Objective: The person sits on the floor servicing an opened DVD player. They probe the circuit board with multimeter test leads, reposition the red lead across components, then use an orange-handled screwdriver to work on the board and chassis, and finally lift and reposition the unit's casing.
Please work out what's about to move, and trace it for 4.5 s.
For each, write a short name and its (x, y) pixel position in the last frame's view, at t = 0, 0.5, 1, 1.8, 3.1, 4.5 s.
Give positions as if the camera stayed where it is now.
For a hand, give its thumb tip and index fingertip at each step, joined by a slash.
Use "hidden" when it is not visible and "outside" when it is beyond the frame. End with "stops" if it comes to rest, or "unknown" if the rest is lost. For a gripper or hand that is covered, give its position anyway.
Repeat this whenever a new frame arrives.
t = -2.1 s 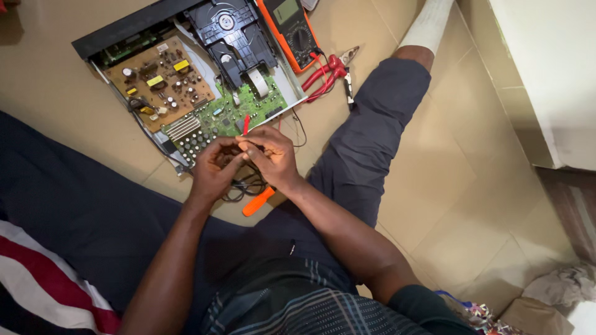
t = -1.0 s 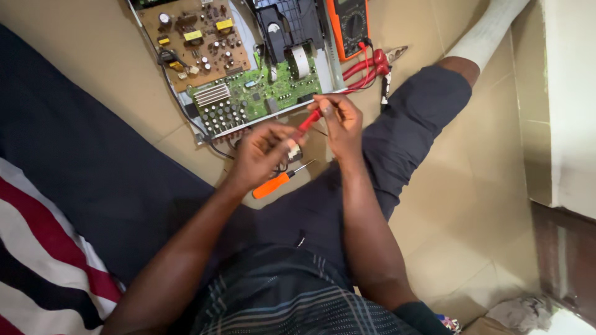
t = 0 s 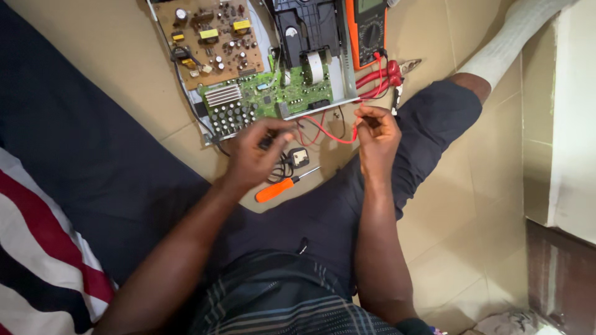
orange-handled screwdriver: (282, 186) (282, 186) (282, 186) (270, 193) (312, 146) (379, 113)
red multimeter probe: (357, 128) (360, 117) (424, 112) (394, 86) stops
black multimeter probe: (276, 136) (288, 145) (410, 115) (376, 77) stops
left hand: (288, 136)/(287, 127) (307, 149)/(307, 140) (248, 94)/(244, 76) (202, 107)/(179, 96) (216, 109)/(217, 95) (220, 112)/(219, 91)
right hand: (359, 120)/(363, 110) (367, 129)/(363, 115) (432, 110)/(433, 107) (268, 206)/(264, 190) (309, 149)/(316, 129) (396, 93)/(389, 86)

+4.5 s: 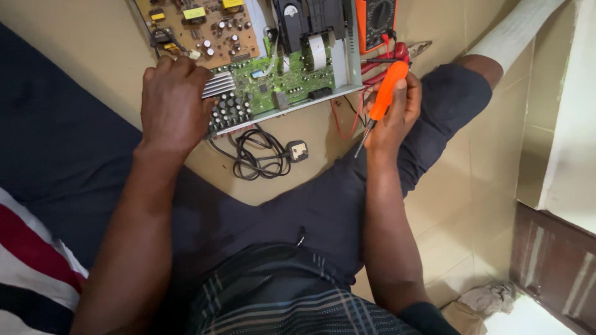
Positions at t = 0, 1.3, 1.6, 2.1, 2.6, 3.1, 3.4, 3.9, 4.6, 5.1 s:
orange-handled screwdriver: (384, 100) (349, 103) (350, 103) (350, 101) (350, 100) (351, 96) (348, 94) (355, 87) stops
left hand: (210, 101)/(208, 78) (210, 99)/(207, 79) (210, 98)/(207, 78) (212, 99)/(207, 78) (211, 95)/(207, 79) (300, 37)/(276, 1) (291, 12)/(272, 1) outside (271, 7)/outside (262, 9)/outside
right hand: (405, 82)/(397, 72) (349, 80)/(350, 71) (349, 80)/(351, 69) (354, 77)/(351, 67) (355, 75)/(352, 66) (361, 73)/(357, 62) (353, 74)/(349, 60) (358, 82)/(358, 62) (361, 83)/(361, 65) (363, 82)/(359, 65)

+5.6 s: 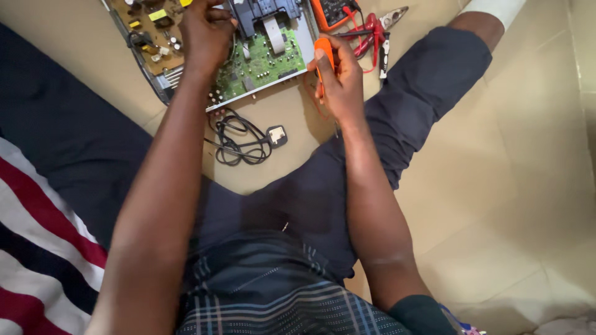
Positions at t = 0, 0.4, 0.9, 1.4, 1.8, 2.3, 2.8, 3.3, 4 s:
opened DVD player: (212, 41) (212, 41) (212, 41) (212, 41) (212, 41) (212, 47) (209, 51) (228, 52) (217, 43)
orange-handled screwdriver: (324, 67) (323, 66) (324, 66) (369, 55) (353, 42) (335, 27) (326, 29) (337, 26) (364, 26)
left hand: (236, 13)/outside (232, 24)/outside (239, 18)/outside (127, 56)/(120, 49) (137, 66)/(111, 45) (146, 67)/(123, 43) (148, 60)/(126, 39) (152, 71)/(124, 34) (183, 88)/(173, 71)
right hand: (320, 52)/(319, 38) (318, 51)/(317, 37) (321, 53)/(320, 39) (371, 52)/(382, 34) (353, 5)/(366, 1) (339, 32)/(347, 16) (331, 37)/(339, 21) (343, 29)/(357, 13) (385, 27)/(393, 10)

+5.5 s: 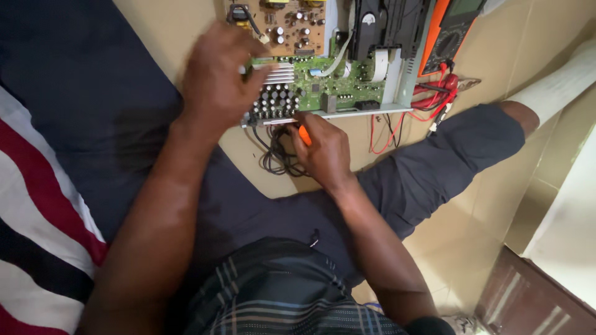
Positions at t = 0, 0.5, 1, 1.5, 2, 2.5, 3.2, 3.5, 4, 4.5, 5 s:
opened DVD player: (326, 51) (333, 56) (332, 65) (332, 50) (325, 44) (328, 46) (326, 52) (325, 66) (331, 58) (321, 56) (320, 57)
orange-handled screwdriver: (305, 136) (315, 135) (329, 139) (328, 147) (338, 167) (340, 169) (335, 165) (335, 166) (316, 169) (308, 168) (306, 168)
left hand: (267, 73)/(257, 56) (244, 28)/(238, 16) (244, 15)/(237, 15) (274, 46)/(240, 2) (286, 75)/(241, 18) (291, 79)/(242, 20) (277, 68)/(237, 19) (267, 58)/(230, 13) (265, 45)/(234, 4) (237, 49)/(215, 13) (236, 50)/(218, 16)
right hand: (290, 129)/(296, 116) (298, 125)/(307, 117) (306, 129)/(311, 119) (307, 137)/(311, 128) (317, 153)/(321, 149) (318, 157)/(322, 149) (312, 150)/(319, 141) (312, 151)/(324, 146) (296, 158)/(303, 140) (290, 167)/(290, 141) (288, 168)/(290, 141)

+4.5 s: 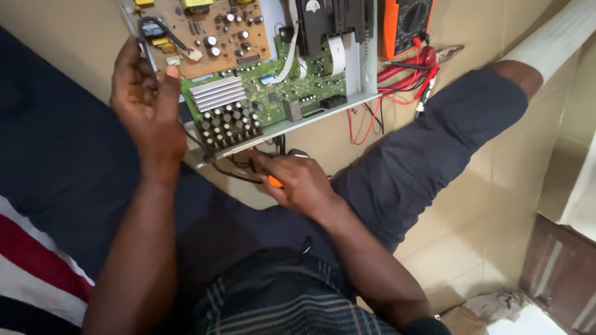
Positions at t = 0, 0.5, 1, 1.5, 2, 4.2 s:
opened DVD player: (261, 61) (261, 61) (266, 55) (263, 51) (267, 53) (272, 99)
orange-handled screwdriver: (279, 178) (278, 177) (284, 168) (291, 161) (298, 156) (284, 152)
left hand: (172, 73)/(140, 40) (173, 73)/(147, 43) (180, 63)/(148, 34) (187, 64)/(148, 25) (190, 67)/(151, 32) (174, 60)/(167, 75)
right hand: (261, 179)/(254, 154) (260, 181)/(255, 153) (264, 165)/(261, 147) (266, 158)/(269, 147) (277, 154)/(278, 147) (261, 139)/(271, 132)

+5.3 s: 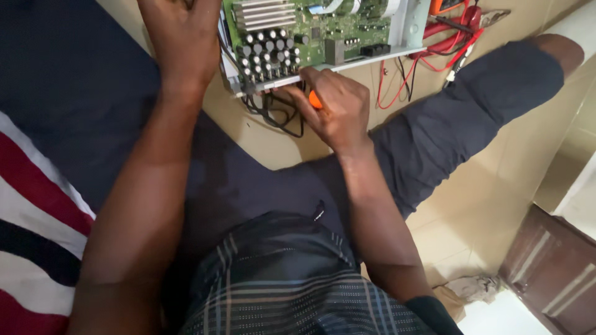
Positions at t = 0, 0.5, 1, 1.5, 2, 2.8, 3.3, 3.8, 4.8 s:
opened DVD player: (319, 33) (318, 36) (317, 29) (316, 27) (318, 28) (317, 30) (318, 29) (318, 21) outside
orange-handled screwdriver: (316, 99) (319, 97) (315, 97) (305, 98) (306, 96) (302, 98) (295, 98) (302, 96) (407, 58)
right hand: (289, 88)/(303, 70) (289, 88)/(303, 70) (292, 84)/(304, 74) (280, 96)/(296, 78) (286, 88)/(296, 80) (277, 89)/(295, 84) (263, 95)/(289, 82) (275, 94)/(292, 79) (433, 59)/(453, 27)

